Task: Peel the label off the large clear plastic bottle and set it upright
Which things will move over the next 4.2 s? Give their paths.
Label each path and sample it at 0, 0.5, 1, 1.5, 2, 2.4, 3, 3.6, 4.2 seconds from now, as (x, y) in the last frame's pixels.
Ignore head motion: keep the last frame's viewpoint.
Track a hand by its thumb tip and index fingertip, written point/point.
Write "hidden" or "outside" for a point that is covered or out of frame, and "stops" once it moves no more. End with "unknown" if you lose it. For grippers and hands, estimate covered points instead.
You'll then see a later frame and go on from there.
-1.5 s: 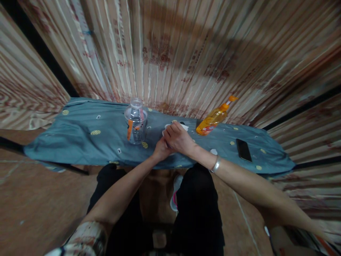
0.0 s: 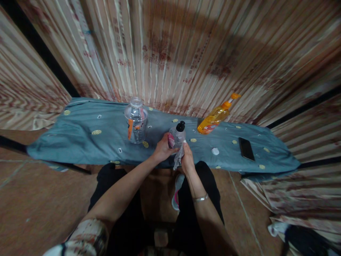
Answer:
small clear pump bottle with pink label: (177, 137) (176, 138) (172, 136) (175, 140) (178, 141) (172, 135) (169, 134) (182, 132) (214, 133)
white tissue: (179, 156) (180, 132) (181, 126) (184, 126) (184, 147) (179, 148) (176, 152) (176, 155) (182, 150)
left hand: (178, 149)/(172, 138) (176, 150)/(171, 134) (176, 146)/(172, 136) (175, 150)/(173, 138) (175, 151)/(173, 141) (174, 144)/(169, 137) (171, 142)/(165, 134) (180, 142)/(177, 136) (182, 151)/(181, 138)
right hand: (184, 140)/(179, 138) (186, 125)/(176, 133) (178, 135)/(180, 123) (182, 131)/(181, 123) (185, 127)/(175, 133) (182, 137)/(174, 138) (176, 141)/(178, 137) (175, 143)/(187, 131) (203, 139)/(215, 137)

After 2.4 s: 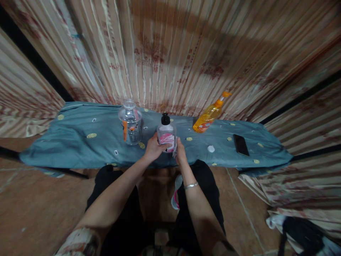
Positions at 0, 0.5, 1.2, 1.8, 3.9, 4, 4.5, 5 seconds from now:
small clear pump bottle with pink label: (166, 135) (163, 134) (176, 131) (208, 132) (187, 136) stops
white tissue: (175, 148) (172, 151) (172, 155) (178, 150) (168, 152) stops
large clear plastic bottle with orange label: (131, 124) (131, 124) (131, 124) (131, 124) hidden (139, 125) (141, 127) (139, 127)
white bottle cap: (211, 149) (211, 149) (211, 149) hidden (129, 108) (131, 110) (136, 113) (133, 112)
left hand: (170, 144)/(165, 137) (167, 142)/(161, 134) (176, 142)/(173, 136) (179, 150)/(177, 138) unknown
right hand: (177, 137)/(170, 138) (172, 141)/(174, 137) (171, 143)/(182, 131) (199, 137)/(210, 135) (139, 111)/(133, 111) (141, 112)/(134, 113) (140, 121)/(139, 115) (134, 117)/(138, 111)

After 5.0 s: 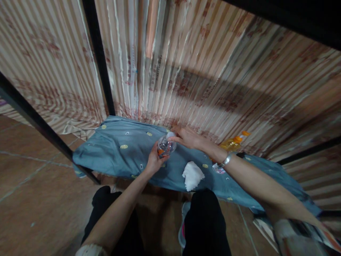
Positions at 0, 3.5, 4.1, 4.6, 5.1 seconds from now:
white tissue: (192, 175) hidden (186, 148) (189, 157) (177, 175)
large clear plastic bottle with orange label: (166, 146) (178, 155) (175, 155) (177, 157) (176, 154)
white bottle cap: (170, 136) (182, 145) (183, 142) (183, 148) (180, 142)
left hand: (169, 156)/(162, 141) (180, 166)/(174, 150) (179, 165)/(172, 148) (180, 169)/(174, 150) (178, 164)/(171, 149)

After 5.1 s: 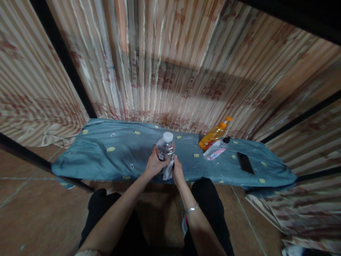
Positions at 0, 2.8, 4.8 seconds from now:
white tissue: (169, 169) hidden (189, 158)
large clear plastic bottle with orange label: (166, 149) (166, 151) (146, 143)
white bottle cap: (168, 137) (167, 137) (146, 128)
left hand: (169, 159)/(160, 145) (169, 161)/(160, 143) (152, 151)/(137, 136)

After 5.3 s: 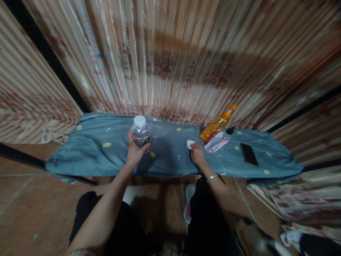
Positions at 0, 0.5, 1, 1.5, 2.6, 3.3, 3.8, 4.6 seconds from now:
white tissue: (190, 144) (171, 159) (193, 132) (193, 148) (194, 146) (178, 160) (171, 164) (179, 155)
white bottle cap: (140, 121) (145, 117) (142, 118) hidden (140, 118) (143, 116) stops
left hand: (149, 143)/(132, 130) (148, 145)/(138, 133) (147, 145)/(139, 139) unknown
right hand: (194, 150)/(191, 145) (179, 166)/(169, 159) (194, 140)/(194, 134) (198, 155)/(192, 148) (194, 151)/(192, 146) (186, 167)/(177, 160) (172, 177)/(167, 165) (184, 161)/(178, 154)

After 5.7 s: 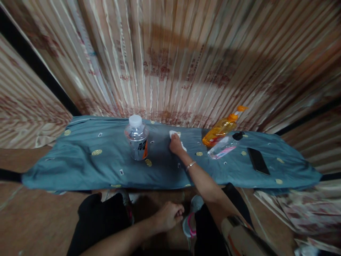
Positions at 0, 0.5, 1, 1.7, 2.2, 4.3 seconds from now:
white tissue: (175, 135) (199, 158) (191, 156) (202, 163) (169, 168) (186, 166)
black smartphone: (258, 161) (258, 161) (258, 161) (258, 161) (258, 161) (251, 231)
left hand: (180, 219)/(184, 218) (188, 212)/(187, 205) (188, 213)/(188, 205) (188, 213)/(189, 204) (191, 212)/(191, 203) (202, 233)/(202, 216)
right hand: (173, 142)/(170, 136) (203, 167)/(197, 158) (193, 163)/(189, 154) (203, 171)/(201, 162) (175, 176)/(167, 166) outside/(251, 242)

